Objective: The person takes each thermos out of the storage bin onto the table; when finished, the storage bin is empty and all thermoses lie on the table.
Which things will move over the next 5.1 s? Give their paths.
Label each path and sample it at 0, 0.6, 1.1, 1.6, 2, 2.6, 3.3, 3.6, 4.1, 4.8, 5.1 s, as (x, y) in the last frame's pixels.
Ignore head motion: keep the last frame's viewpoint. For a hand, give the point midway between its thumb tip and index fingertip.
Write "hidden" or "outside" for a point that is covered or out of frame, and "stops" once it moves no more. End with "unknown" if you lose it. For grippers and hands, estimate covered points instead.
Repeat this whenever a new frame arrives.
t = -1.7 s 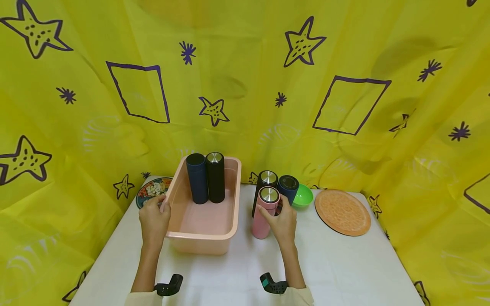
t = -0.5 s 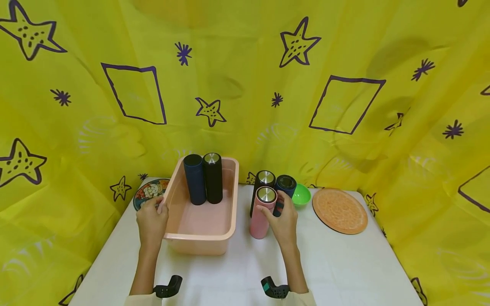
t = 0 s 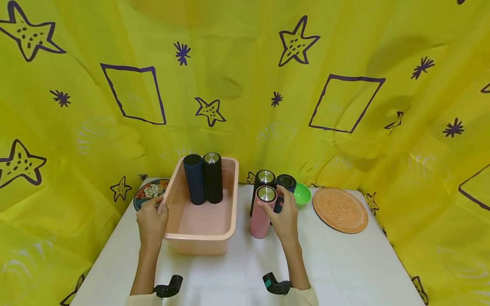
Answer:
right hand: (272, 196) (266, 176) (240, 164) (227, 163) (223, 164) (218, 162) (217, 163) (216, 164) stops

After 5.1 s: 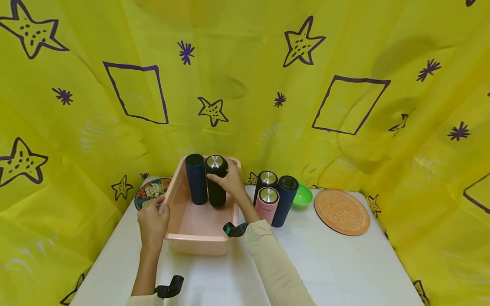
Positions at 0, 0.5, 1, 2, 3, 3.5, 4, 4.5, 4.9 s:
black thermos with silver top: (216, 182) (213, 174) (215, 169) (248, 196) (293, 225) (287, 219) stops
right hand: (216, 167) (215, 156) (218, 148) (255, 174) (300, 209) (297, 205) stops

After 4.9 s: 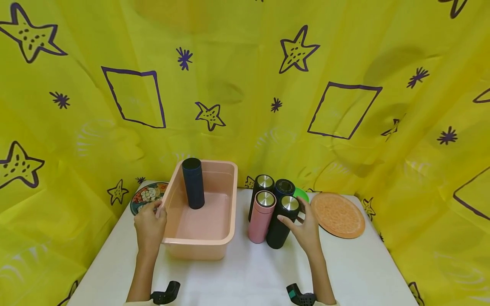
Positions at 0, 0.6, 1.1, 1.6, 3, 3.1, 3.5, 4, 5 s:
right hand: (293, 207) (302, 198) (289, 172) (238, 159) (201, 166) (201, 166) (200, 166) (195, 168) (196, 168)

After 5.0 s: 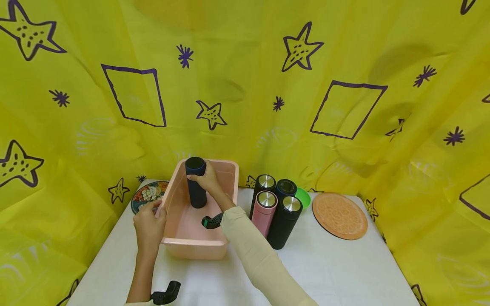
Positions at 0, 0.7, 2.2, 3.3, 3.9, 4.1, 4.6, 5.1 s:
navy blue thermos: (197, 183) (198, 180) (231, 177) (269, 224) (269, 236) (267, 237) stops
right hand: (197, 168) (201, 162) (237, 152) (275, 206) (274, 223) (273, 224) stops

